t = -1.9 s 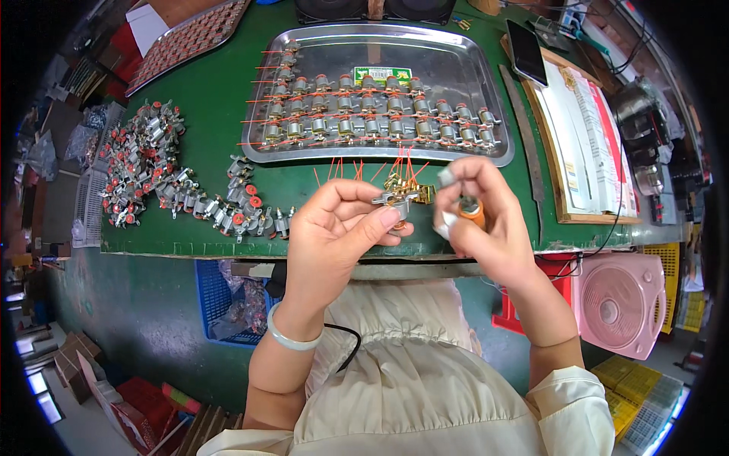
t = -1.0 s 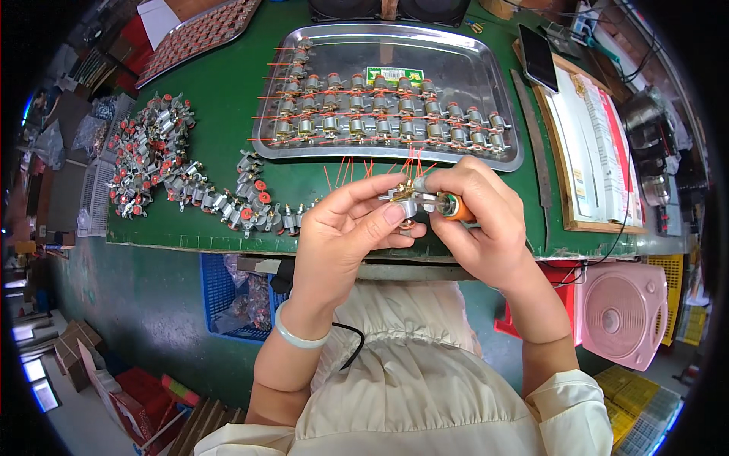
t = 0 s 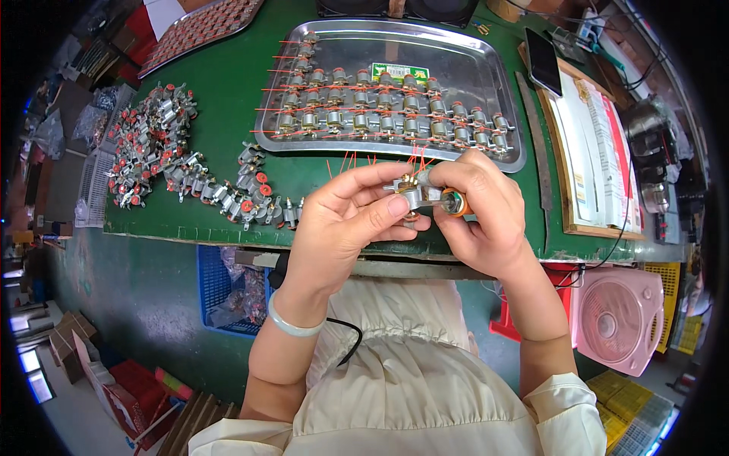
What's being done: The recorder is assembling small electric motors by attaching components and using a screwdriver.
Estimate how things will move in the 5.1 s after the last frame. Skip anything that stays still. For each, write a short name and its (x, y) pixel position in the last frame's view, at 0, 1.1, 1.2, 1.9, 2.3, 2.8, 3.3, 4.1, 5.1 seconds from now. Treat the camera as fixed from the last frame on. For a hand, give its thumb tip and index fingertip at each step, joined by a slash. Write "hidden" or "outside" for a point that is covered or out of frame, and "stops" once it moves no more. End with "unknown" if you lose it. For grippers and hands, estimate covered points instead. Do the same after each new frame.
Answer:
orange-handled screwdriver: (454, 203) (429, 246) (431, 245) (431, 229) (432, 232) (425, 234) (424, 237) (488, 183) (470, 173)
small silver motor: (412, 195) (354, 192) (357, 190) (362, 181) (357, 184) (360, 182) (360, 181) (427, 222) (424, 223)
left hand: (400, 199)/(406, 167) (341, 204)/(340, 165) (342, 202)/(341, 164) (349, 193)/(339, 158) (347, 196)/(334, 158) (350, 195)/(334, 156) (349, 194)/(334, 158) (424, 235)/(429, 205) (418, 234)/(424, 207)
right hand: (438, 203)/(438, 178) (423, 263)/(431, 224) (424, 261)/(433, 223) (439, 234)/(416, 210) (447, 236)/(439, 234) (435, 241)/(419, 236) (440, 212)/(414, 235) (492, 193)/(511, 125) (472, 172)/(472, 125)

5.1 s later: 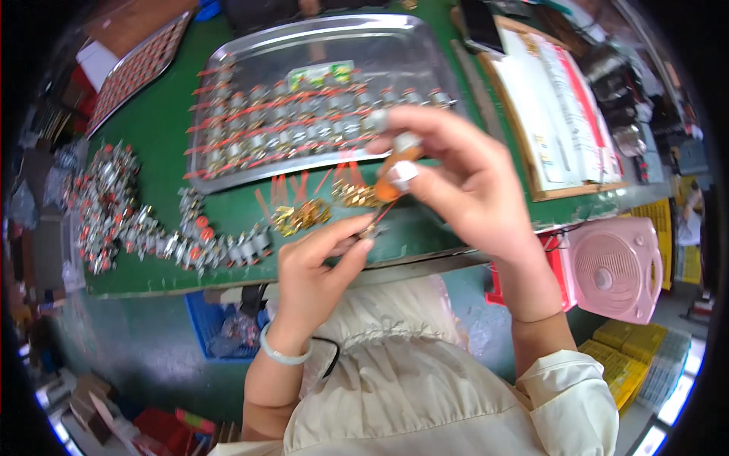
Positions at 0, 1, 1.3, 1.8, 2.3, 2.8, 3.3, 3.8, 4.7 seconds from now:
orange-handled screwdriver: (395, 173) (390, 181) (389, 178) (393, 175) (389, 175) (392, 175) (399, 185) (436, 208) (436, 246)
right hand: (397, 172)/(387, 119) (390, 178)/(386, 128) (390, 175)/(389, 126) (401, 176)/(382, 115) (383, 154)/(382, 109) (395, 158)/(387, 106) (366, 165)/(412, 174) (391, 213)/(377, 201) (382, 253)/(384, 221)

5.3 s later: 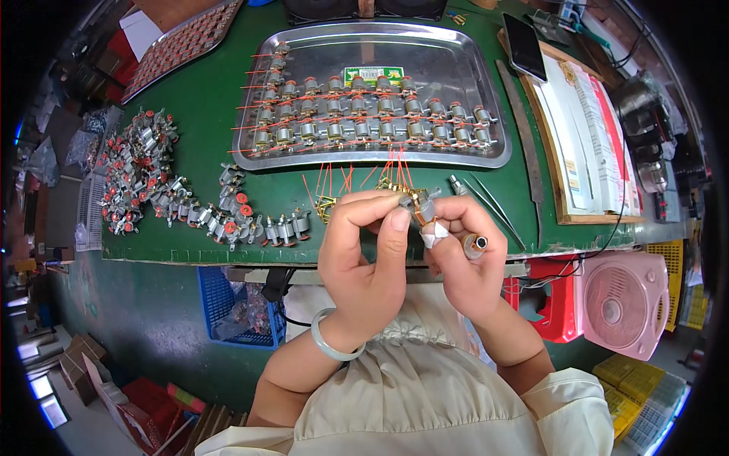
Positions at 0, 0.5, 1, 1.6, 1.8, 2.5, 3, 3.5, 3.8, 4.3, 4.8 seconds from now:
orange-handled screwdriver: (474, 245) (468, 248) (503, 208) (513, 266) (493, 275) (500, 264) (530, 225) (488, 241) (474, 242) (470, 238) (465, 240)
small silver motor: (423, 209) (419, 205) (416, 199) (427, 203) (426, 203) (418, 201) (413, 193) (423, 214) (424, 207) (422, 205) (420, 203)
metal tweezers: (497, 210) (497, 210) (486, 193) (475, 228) (461, 234) (448, 241) (494, 197) hidden hidden hidden hidden
left hand: (400, 213)/(393, 202) (396, 208)/(392, 194) (392, 205)/(396, 193) (413, 218)/(412, 203) (415, 221)/(412, 203) (417, 231)/(401, 206) (415, 222)/(399, 189) (405, 196)/(408, 191) (415, 214)/(407, 193) (416, 218)/(405, 191) (416, 220)/(410, 180)
right hand: (427, 231)/(421, 212) (423, 227)/(437, 206) (497, 209)/(506, 186) (490, 250)/(490, 221) (476, 254)/(473, 226) (465, 253)/(458, 235) (506, 220)/(506, 203) (466, 223)/(465, 191) (460, 228)/(454, 195) (457, 225)/(450, 193) (453, 225)/(448, 194)

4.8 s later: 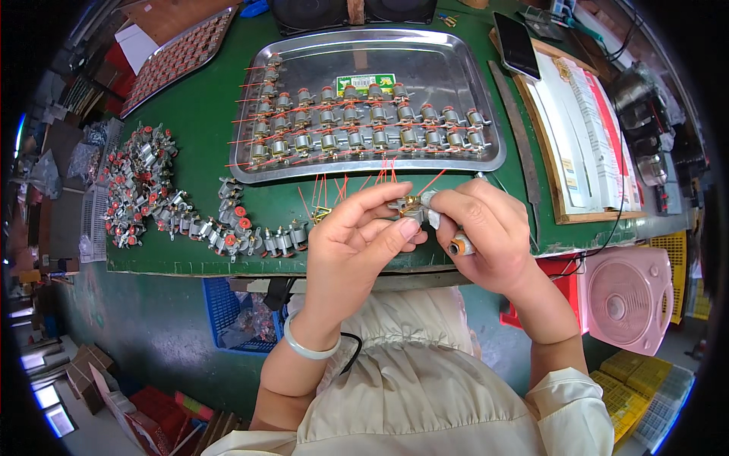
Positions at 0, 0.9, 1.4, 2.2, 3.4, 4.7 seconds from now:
orange-handled screwdriver: (459, 245) (447, 190) (445, 193) (451, 195) (454, 218) (455, 94)
small silver motor: (412, 210) (414, 235) (414, 236) (415, 235) (416, 199) (439, 95)
left hand: (409, 227)/(403, 188) (412, 248)/(414, 220) (413, 248)/(413, 222) (413, 246)/(413, 220) (411, 243)/(360, 184) (243, 261)/(253, 224)
right hand: (447, 230)/(439, 200) (451, 202)/(453, 133) (450, 196)/(445, 143) (427, 172)/(472, 176) (448, 219)/(450, 199) (449, 99)/(440, 88)

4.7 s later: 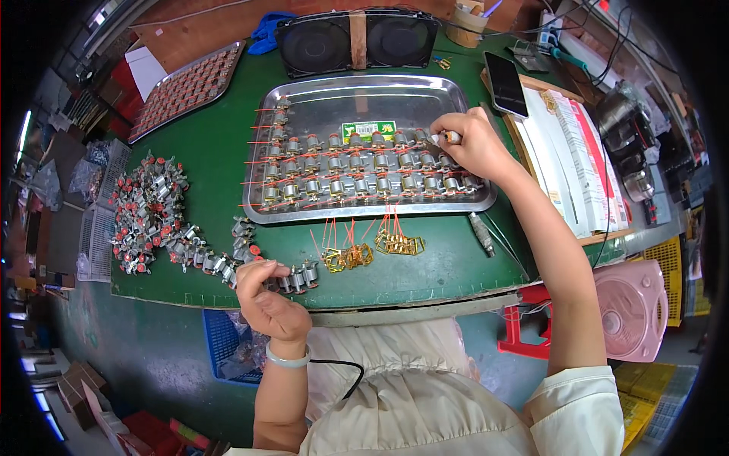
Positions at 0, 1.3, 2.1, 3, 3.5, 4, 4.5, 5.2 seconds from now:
orange-handled screwdriver: (450, 138) (322, 297) (375, 283) (398, 280) (418, 264) (423, 287) (480, 242) (473, 245)
small silver motor: (435, 140) (420, 140) stops
small silver motor: (311, 275) (304, 282) (318, 284) (349, 259) (363, 263) (382, 286) (339, 279) (396, 267)
left hand: (262, 296)/(269, 262) (306, 289)/(289, 263) (317, 295)/(305, 253) (349, 271)/(344, 243) (362, 278)/(351, 240) (375, 300)/(370, 268) (328, 284)/(325, 267) (385, 269)/(383, 252)
right hand: (444, 143)/(436, 133) (335, 302)/(320, 277) (344, 292)/(324, 260) (377, 267)/(368, 246) (390, 269)/(376, 239) (398, 301)/(391, 273) (458, 247)/(452, 211) (440, 257)/(432, 207)

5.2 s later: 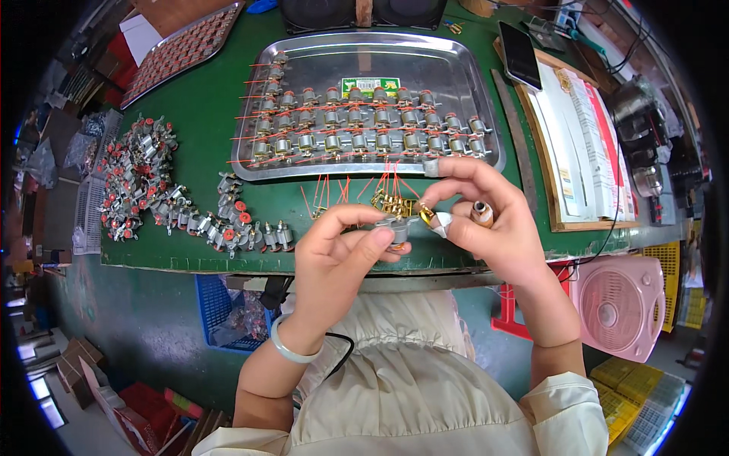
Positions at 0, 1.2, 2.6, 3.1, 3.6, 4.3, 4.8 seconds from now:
orange-handled screwdriver: (481, 213) (480, 219) (425, 237) (413, 247) (422, 252) (473, 194) (467, 187)
small silver motor: (394, 231) (408, 220) (350, 193) (347, 196) (359, 197) (422, 232) (421, 232)
brass bracket with red wire: (427, 214) (407, 213) (337, 188) (333, 191) (344, 191) (421, 229) (419, 231)
left hand: (382, 233)/(381, 214) (401, 230)/(389, 206) (339, 206)/(326, 170) (338, 210)/(322, 173) (346, 210)/(333, 172) (420, 244)/(422, 217) (413, 245)/(419, 218)
right hand: (444, 223)/(437, 168) (440, 220)/(442, 191) (427, 246)/(428, 236) (431, 236)/(400, 240) (428, 228)/(409, 253) (473, 201)/(490, 141) (469, 191)/(476, 139)

